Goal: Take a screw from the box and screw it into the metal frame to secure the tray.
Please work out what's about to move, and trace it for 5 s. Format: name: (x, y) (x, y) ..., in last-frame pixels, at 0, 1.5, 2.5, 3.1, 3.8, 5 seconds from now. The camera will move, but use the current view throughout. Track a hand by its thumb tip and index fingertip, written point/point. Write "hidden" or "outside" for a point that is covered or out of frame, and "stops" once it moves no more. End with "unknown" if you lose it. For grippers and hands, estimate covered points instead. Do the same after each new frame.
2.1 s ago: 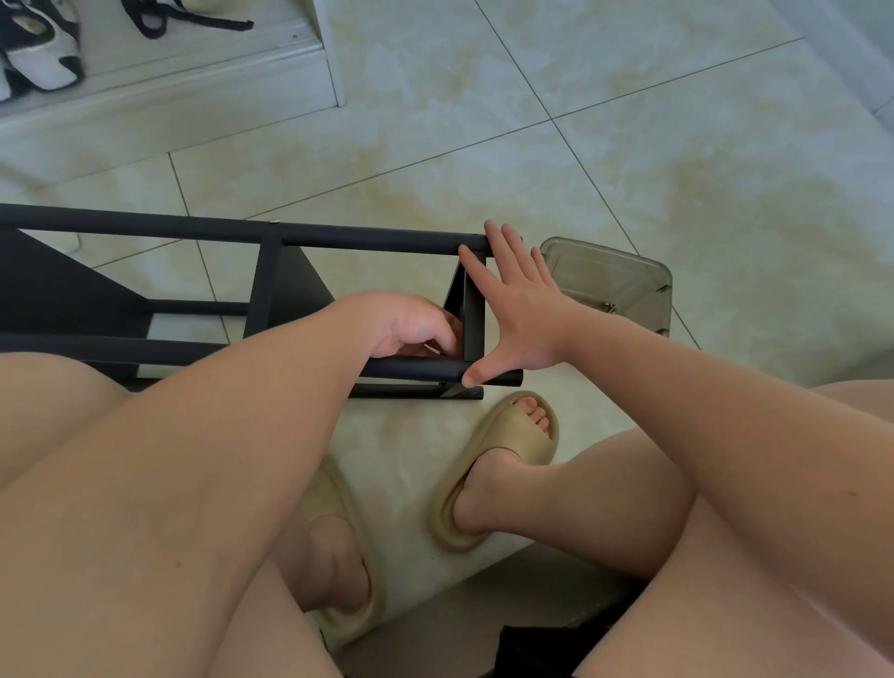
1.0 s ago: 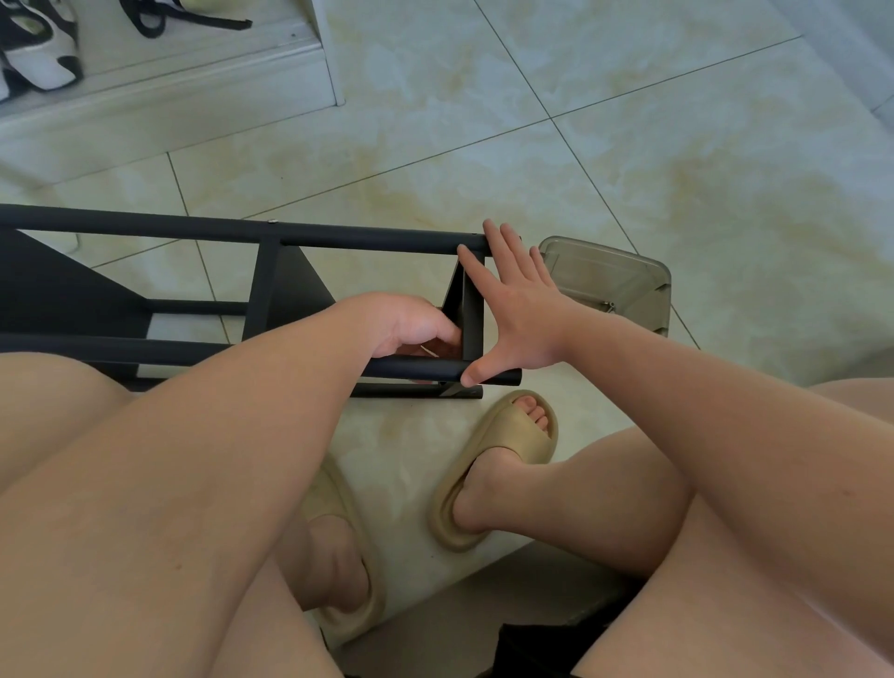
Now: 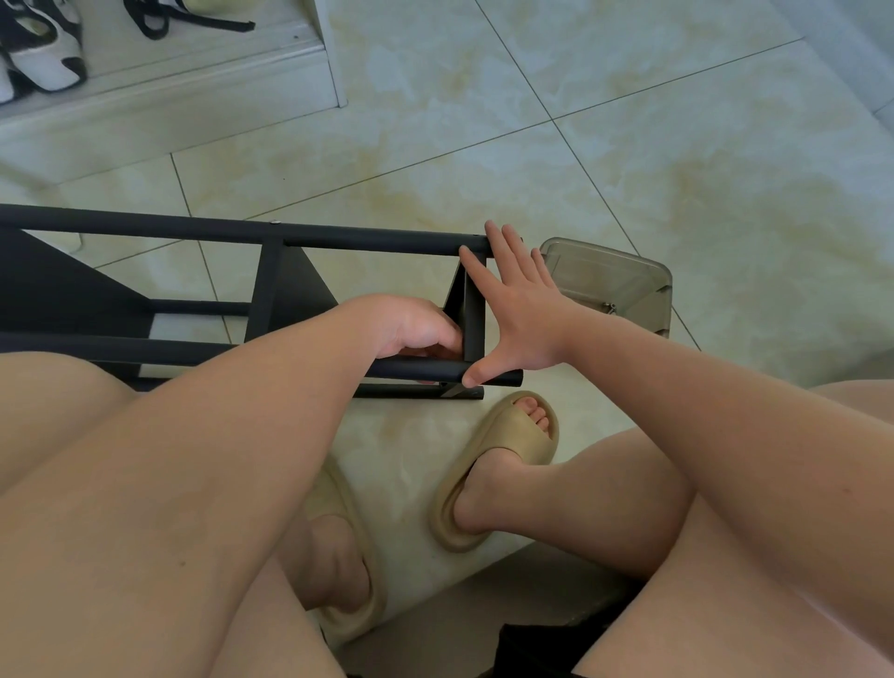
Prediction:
black metal shelf frame with trays: (278, 295) (279, 295) (278, 294) (279, 295) (281, 293) (251, 213)
left hand: (462, 356)/(466, 359) (455, 356)/(469, 358) (456, 356)/(468, 357) (456, 358)/(461, 360) (445, 303)/(461, 304) (171, 222)/(193, 211)
right hand: (455, 384)/(465, 241) (456, 384)/(466, 240) (455, 383)/(466, 240) (456, 384)/(466, 241) (460, 360)/(464, 226) (434, 168)/(418, 143)

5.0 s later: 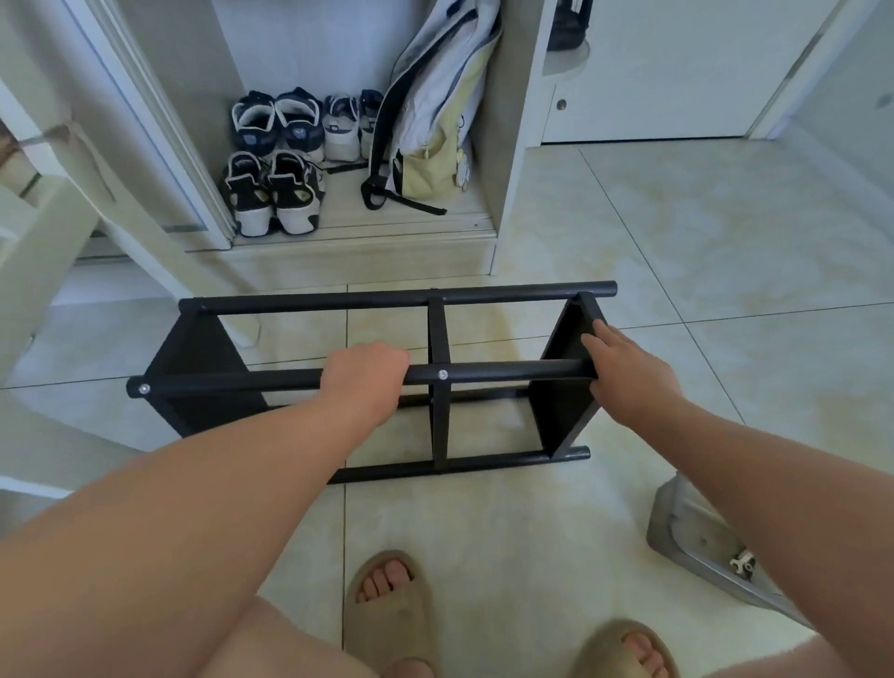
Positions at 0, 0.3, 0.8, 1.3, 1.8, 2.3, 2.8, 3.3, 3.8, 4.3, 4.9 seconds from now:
black metal shelf frame with trays: (439, 383) (437, 426) (434, 413) (432, 400) (431, 392) (431, 392) (431, 392) (431, 392) (431, 392) (431, 386) (437, 388)
silver screw: hidden hidden hidden hidden hidden hidden hidden hidden (643, 461) (600, 457) (604, 461)
left hand: (374, 377)/(392, 370) (368, 370)/(391, 341) (371, 342)/(386, 319) (382, 340)/(394, 315) (546, 360)/(555, 335) (681, 505)/(689, 485) (670, 542)/(658, 531) (670, 523)/(678, 512) (550, 410)/(534, 400) (572, 440)/(567, 454) (585, 434)/(583, 454)
right hand: (605, 376)/(592, 349) (591, 358)/(586, 329) (530, 344)/(542, 300) (511, 335)/(522, 302) (643, 387)/(646, 339) (722, 508)/(716, 478) (746, 575)/(734, 577) (743, 540)/(747, 544) (660, 463)/(655, 464) (610, 466)/(602, 459) (612, 474)/(607, 465)

